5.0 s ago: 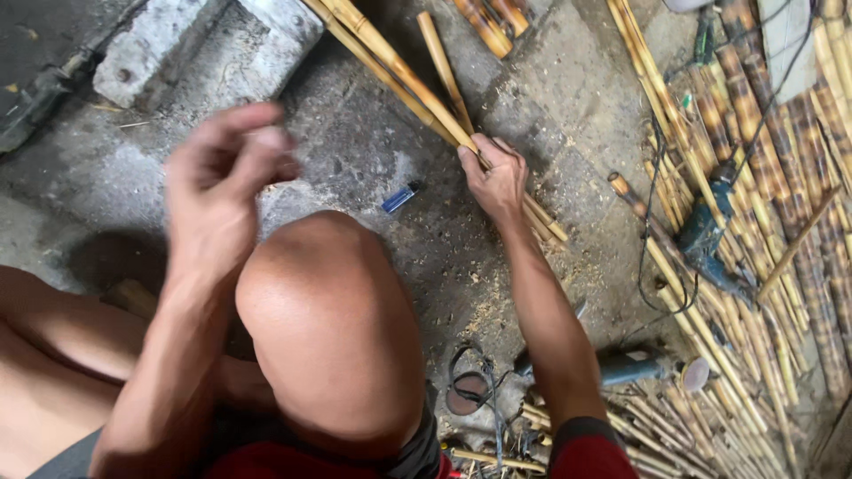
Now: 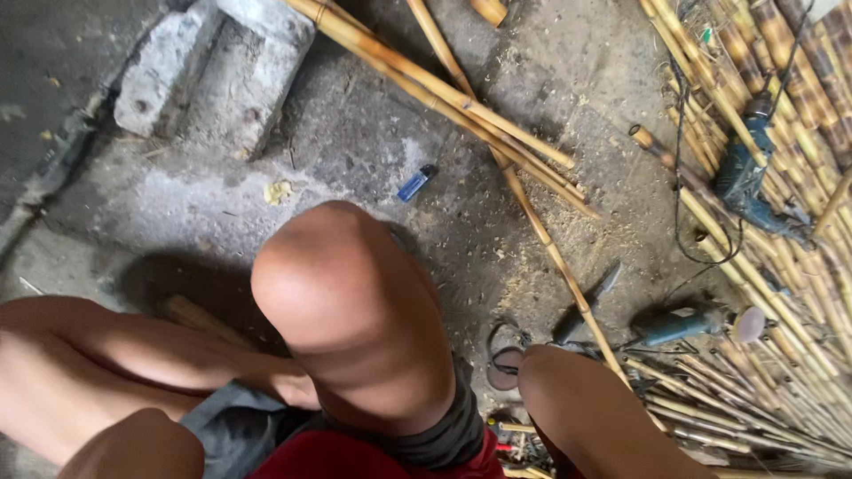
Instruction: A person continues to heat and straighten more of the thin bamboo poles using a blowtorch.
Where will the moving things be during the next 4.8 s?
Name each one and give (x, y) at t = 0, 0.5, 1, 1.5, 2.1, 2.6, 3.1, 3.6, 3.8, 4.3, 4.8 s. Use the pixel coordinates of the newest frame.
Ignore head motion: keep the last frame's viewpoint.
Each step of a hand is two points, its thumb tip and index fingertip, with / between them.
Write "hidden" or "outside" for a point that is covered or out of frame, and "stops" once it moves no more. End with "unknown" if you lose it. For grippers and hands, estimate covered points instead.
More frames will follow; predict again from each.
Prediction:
bundle of thin bamboo poles: (399, 75) (399, 75) (364, 43) (418, 63) (398, 54) (377, 58) (377, 77) (362, 85) (367, 85) (380, 85) (374, 89)
thin scorched bamboo pole: (522, 197) (522, 197) (522, 197) (475, 168) (407, 324) stops

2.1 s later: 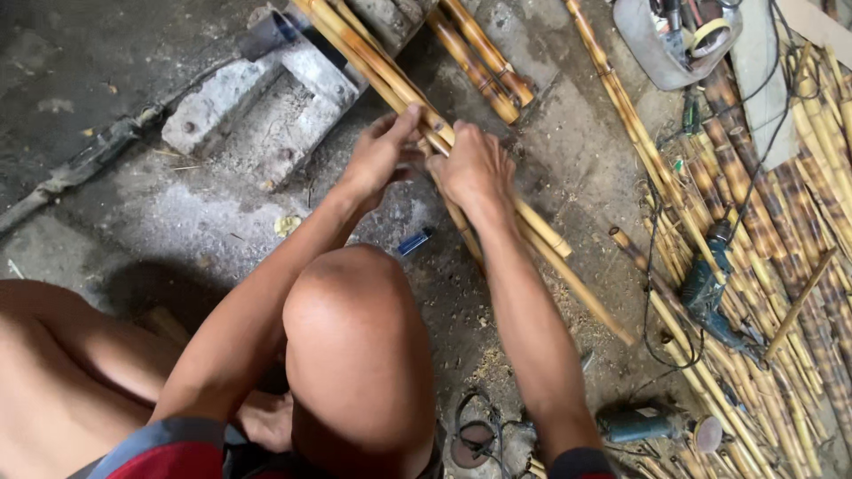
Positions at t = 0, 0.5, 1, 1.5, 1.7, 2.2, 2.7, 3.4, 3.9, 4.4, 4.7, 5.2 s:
bundle of thin bamboo poles: (433, 126) (415, 126) (413, 141) (400, 145) (403, 146) (413, 148) (409, 150) (403, 146) (397, 157) stops
left hand: (419, 104)/(409, 122) (431, 100)/(426, 106) (416, 91)/(415, 103) (397, 106)/(403, 101) (397, 104)/(403, 99) (403, 76)/(383, 95) (401, 78)/(407, 89) (402, 86)/(400, 94) (396, 81)/(389, 97) (394, 87)/(392, 92) (396, 86)/(395, 94) (392, 76)/(393, 95)
right hand: (433, 164)/(448, 144) (436, 199)/(447, 131) (453, 229)/(470, 178) (449, 241)/(460, 184) (452, 242)/(468, 188) (459, 249)/(470, 190) (452, 238)/(447, 181) (451, 248)/(434, 189) (440, 270)/(437, 189) (442, 261)/(440, 187) (436, 250)/(441, 181) (443, 254)/(447, 187)

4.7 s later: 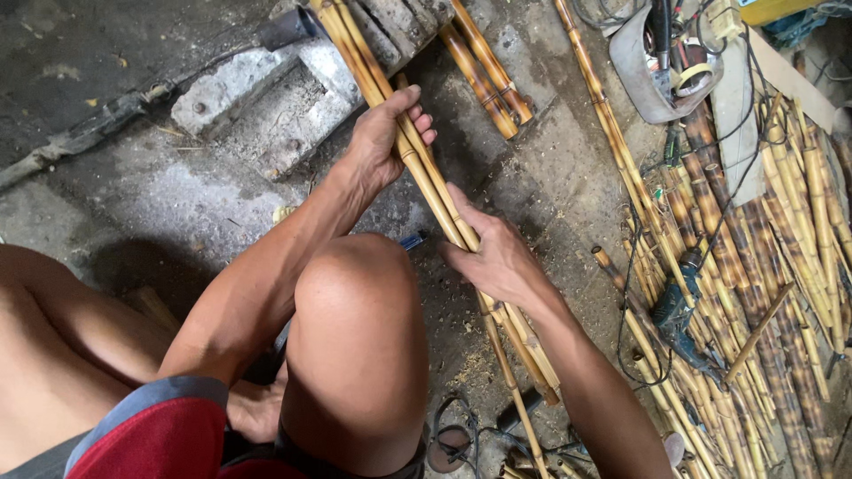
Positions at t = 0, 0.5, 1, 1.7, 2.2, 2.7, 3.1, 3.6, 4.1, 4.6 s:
bundle of thin bamboo poles: (415, 154) (414, 152) (420, 149) (423, 155) (421, 162) (424, 151) (426, 158) (422, 155) (424, 159) (431, 162)
right hand: (444, 247)/(454, 182) (448, 252)/(457, 189) (447, 259)/(452, 208) (464, 266)/(469, 190) (467, 270)/(466, 211) (477, 267)/(486, 204) (464, 270)/(487, 222) (463, 273)/(472, 212) (470, 279)/(470, 209) (471, 285)/(488, 216)

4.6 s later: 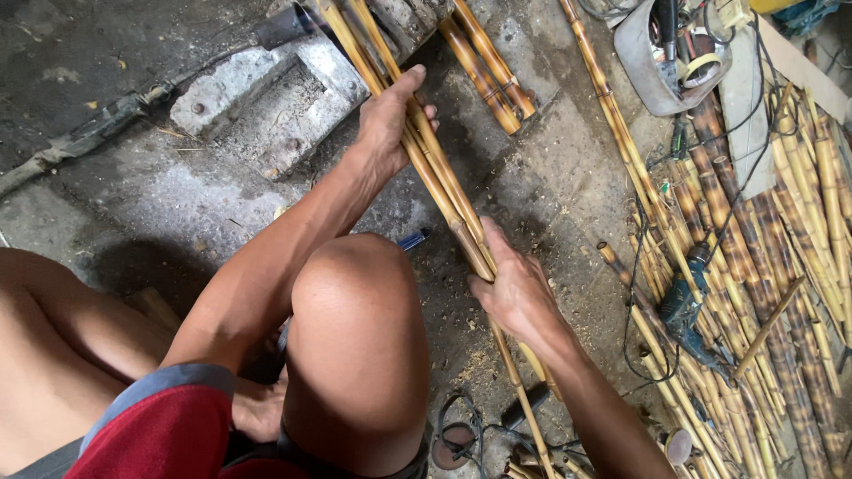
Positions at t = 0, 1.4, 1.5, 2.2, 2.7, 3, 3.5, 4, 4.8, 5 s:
bundle of thin bamboo poles: (429, 160) (426, 141) (422, 140) (426, 140) stops
left hand: (421, 71)/(421, 78) (416, 64)/(416, 85) (419, 74)/(416, 85) (419, 76)/(417, 84) (418, 82)/(418, 87) (421, 75)/(422, 81) (429, 72)/(430, 86) (417, 84)/(413, 82) (402, 89)/(410, 85) (401, 90)/(413, 85)
right hand: (471, 283)/(488, 213) (499, 272)/(509, 215) (499, 261)/(506, 209) (501, 261)/(507, 213) (518, 254)/(515, 210) (521, 256)/(516, 212) (513, 270)/(520, 256) (527, 252)/(521, 255) (526, 247)/(522, 260) (514, 256)/(522, 252)

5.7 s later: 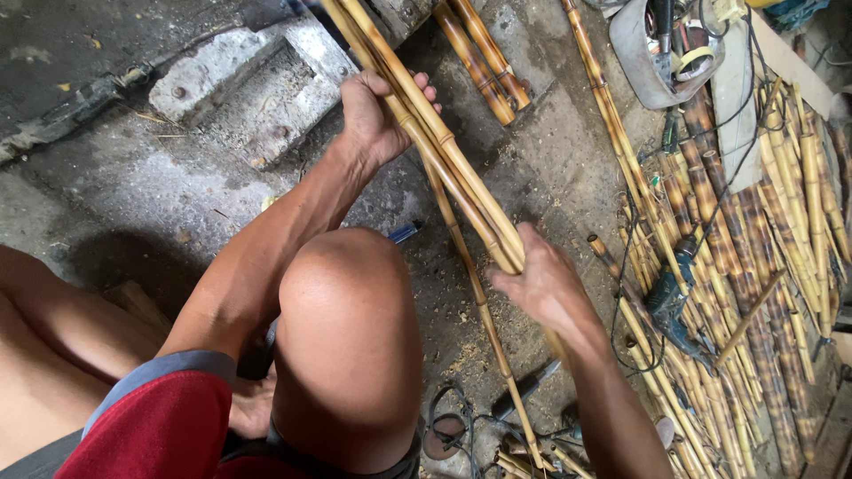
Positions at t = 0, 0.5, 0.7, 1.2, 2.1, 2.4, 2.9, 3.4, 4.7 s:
left hand: (389, 90)/(411, 79) (427, 70)/(423, 77) (424, 85)/(422, 84) (414, 58)/(412, 73) (396, 66)/(400, 68) (418, 55)/(414, 64) (411, 57)/(407, 64) (407, 50)/(408, 61) (416, 61)/(415, 70)
right hand: (492, 275)/(516, 238) (510, 252)/(521, 244) (501, 269)/(518, 240) (485, 277)/(509, 241) (494, 271)/(517, 238) (497, 262)/(512, 253) (502, 260)/(516, 250) (509, 253)/(522, 244) (515, 254)/(530, 242)

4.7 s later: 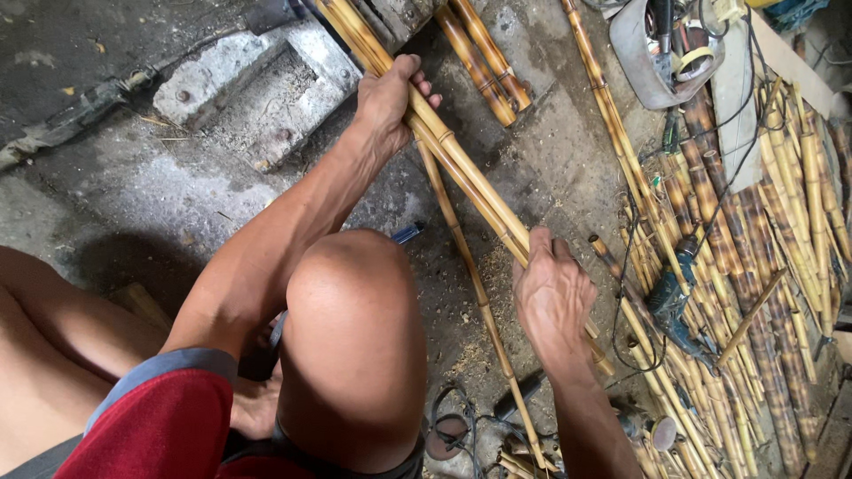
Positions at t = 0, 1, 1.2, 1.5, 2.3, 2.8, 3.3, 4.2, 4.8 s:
yellow bamboo pole with split end: hidden hidden hidden (447, 125) (412, 158) (410, 162) (408, 164) (411, 163) (404, 164)
left hand: (420, 63)/(420, 72) (420, 63)/(419, 74) (411, 101)/(400, 100) (408, 110)/(408, 103) (371, 84)/(387, 85) (376, 91)/(376, 101) (381, 92)/(380, 91) (307, 79)/(300, 77) (169, 68)/(140, 79)
right hand: (518, 254)/(534, 243) (492, 255)/(513, 234) (494, 244)/(504, 233) (509, 243)/(508, 236) (473, 301)/(463, 275) (466, 296)/(452, 278) (461, 298)/(448, 272) (465, 299)/(448, 275) (452, 309)/(441, 287)

